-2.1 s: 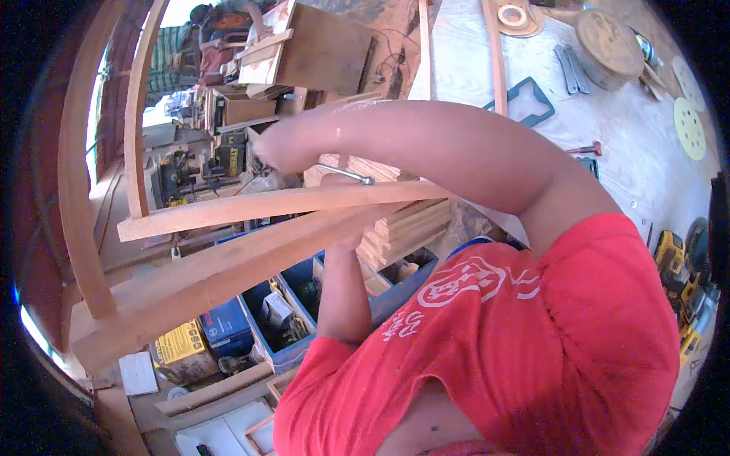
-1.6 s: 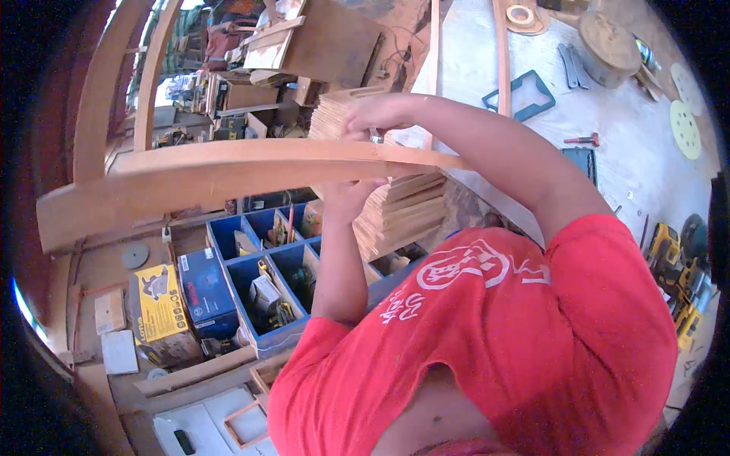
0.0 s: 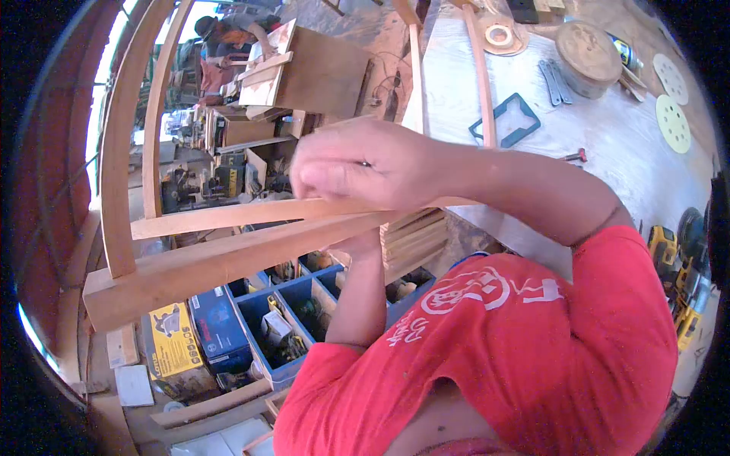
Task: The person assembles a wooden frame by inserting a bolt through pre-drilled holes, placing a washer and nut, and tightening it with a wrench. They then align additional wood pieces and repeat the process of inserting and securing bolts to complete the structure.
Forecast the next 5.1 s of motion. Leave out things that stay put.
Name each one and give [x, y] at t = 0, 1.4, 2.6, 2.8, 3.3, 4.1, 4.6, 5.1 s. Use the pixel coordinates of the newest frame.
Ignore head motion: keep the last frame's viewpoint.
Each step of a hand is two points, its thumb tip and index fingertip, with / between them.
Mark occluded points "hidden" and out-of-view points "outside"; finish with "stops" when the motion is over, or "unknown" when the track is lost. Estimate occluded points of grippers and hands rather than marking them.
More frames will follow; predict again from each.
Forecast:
wooden cross-legged folding frame: [274, 160] [286, 150] [295, 143] [300, 155] [291, 205] [232, 254] [202, 298] [214, 304]
silver metal wrench: [366, 164] [372, 174] [414, 165] [409, 159] [591, 134] [600, 188] stops
left hand: [319, 200]/[306, 200] [312, 239]/[322, 190] [324, 248]/[312, 177] [328, 244]/[310, 177] [245, 235]/[267, 171] [181, 229]/[193, 213] [157, 273]/[169, 256] [164, 277]/[166, 277]
right hand: [319, 182]/[324, 183] [355, 188]/[363, 182] [409, 190]/[435, 201] [397, 192]/[421, 193] [576, 155]/[582, 158] [201, 395]/[214, 263] [152, 349]/[155, 284] [179, 455]/[154, 381]

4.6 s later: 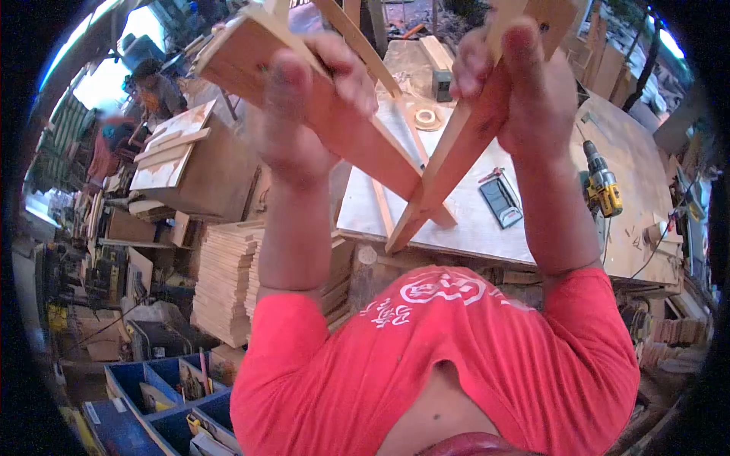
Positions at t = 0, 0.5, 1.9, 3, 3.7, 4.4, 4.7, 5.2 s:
wooden cross-legged folding frame: [399, 125] [395, 158] [399, 162] [415, 140] [535, 124] [541, 133] [468, 96] [479, 113]
left hand: [242, 75]/[328, 59] [153, 163]/[236, 105] [539, 160]/[529, 90] outside outside [638, 54]/[627, 5] [254, 93]/[253, 67] [326, 130]/[363, 115]
right hand: [542, 33]/[485, 26] [610, 62]/[574, 45] [594, 65]/[561, 48] [617, 51]/[593, 36] [622, 14]/[604, 10] [626, 41]/[607, 32] [611, 37]/[593, 31] [650, 100]/[626, 72]

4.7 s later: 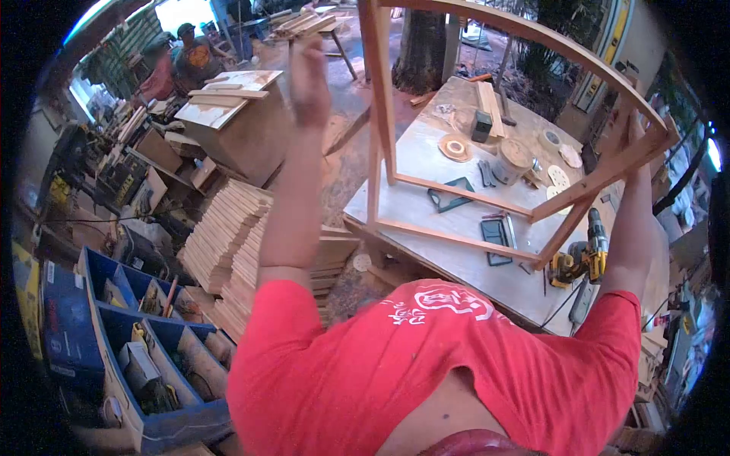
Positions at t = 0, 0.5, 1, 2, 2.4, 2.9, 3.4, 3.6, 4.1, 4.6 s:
wooden cross-legged folding frame: [490, 131] [491, 141] [475, 130] [384, 111] [389, 130] [388, 129] [377, 125] [359, 106] [345, 104] [387, 110]
left hand: [322, 57]/[328, 43] [364, 115]/[398, 117] [341, 118]/[377, 110] [229, 166]/[254, 167] [228, 170]/[251, 173] [232, 175]/[255, 184] [224, 184]/[246, 190] [207, 185]/[232, 184] [233, 188]/[259, 177] [332, 205]/[328, 188]
right hand: [630, 104]/[617, 98] [656, 169]/[641, 142] [660, 138]/[654, 128] outside outside outside outside outside outside [519, 7]/[503, 12]

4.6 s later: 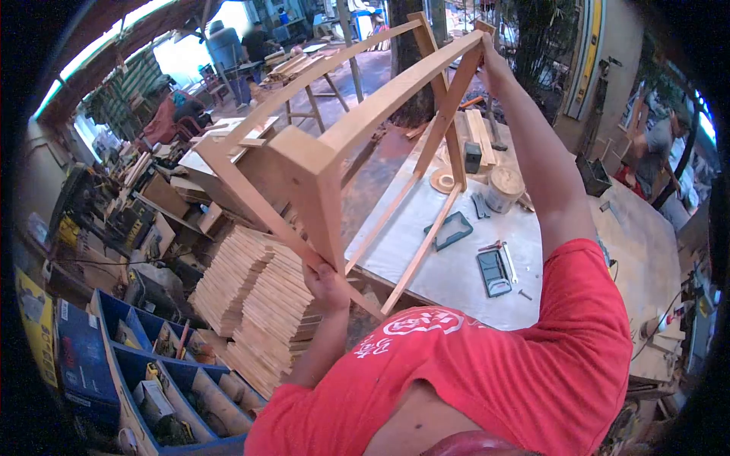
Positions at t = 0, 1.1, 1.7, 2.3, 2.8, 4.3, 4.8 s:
wooden cross-legged folding frame: [365, 165] [433, 206] [429, 240] [400, 239] [391, 234] [406, 230] [395, 222]
left hand: [320, 263]/[319, 244] [423, 315]/[423, 282] [321, 89]/[363, 109] [255, 117]/[306, 134] [249, 127]/[303, 138] [256, 118]/[313, 133] [262, 123]/[300, 141]
right hand: [486, 33]/[473, 40] [493, 82]/[494, 75] [524, 109]/[514, 98] [535, 154]/[528, 144] [537, 157]/[530, 143] [555, 200]/[548, 188] [535, 230]/[532, 218]

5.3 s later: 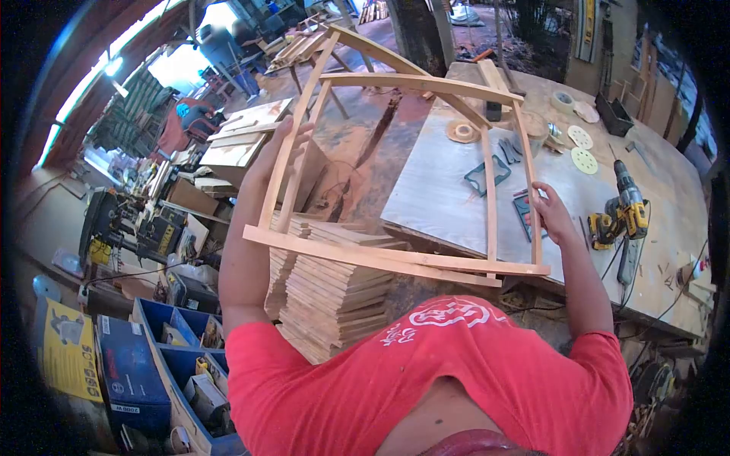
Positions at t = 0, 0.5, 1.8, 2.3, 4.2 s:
wooden cross-legged folding frame: [394, 171] [396, 176] [359, 136] [355, 146] [563, 171]
left hand: [291, 120]/[307, 130] [294, 148]/[304, 156] [206, 195]/[206, 186] [210, 194]/[207, 183] outside
right hand: [535, 200]/[534, 186] [516, 209]/[518, 198] [474, 227]/[492, 200] [450, 240]/[451, 224] [626, 236]/[612, 151]

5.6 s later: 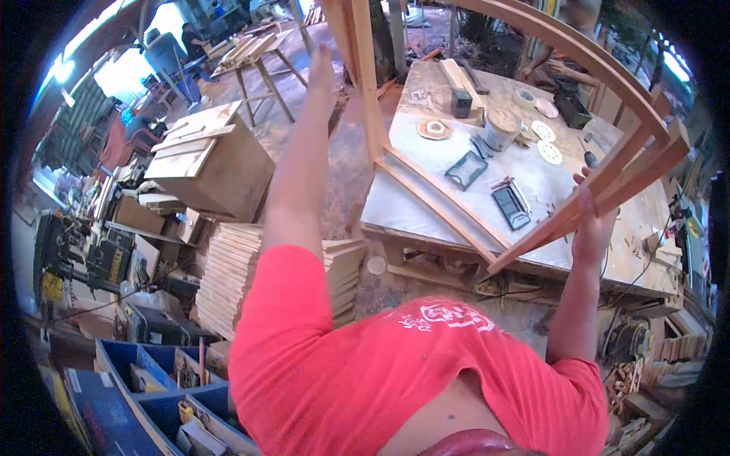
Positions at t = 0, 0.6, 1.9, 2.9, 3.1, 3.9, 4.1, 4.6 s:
wooden cross-legged folding frame: [496, 131] [378, 136] [503, 115] [503, 91] [500, 87] [477, 73] [469, 63] [465, 62]
small metal bolt: [543, 224] [543, 224] hidden hidden hidden [529, 158] [524, 152] [528, 151]
left hand: [331, 45]/[327, 49] [193, 190]/[246, 109] [520, 115]/[497, 86] [512, 106]/[501, 91] [515, 106]/[497, 88] [523, 137]/[514, 123] [519, 141]/[512, 128] [523, 143]/[518, 130]
right hand: [585, 189]/[598, 170] [566, 54]/[559, 45] [549, 222]/[548, 219] [538, 224]/[538, 221] [538, 212]/[537, 208] [530, 165]/[529, 158] [528, 163]/[523, 151] [522, 154]/[520, 147]

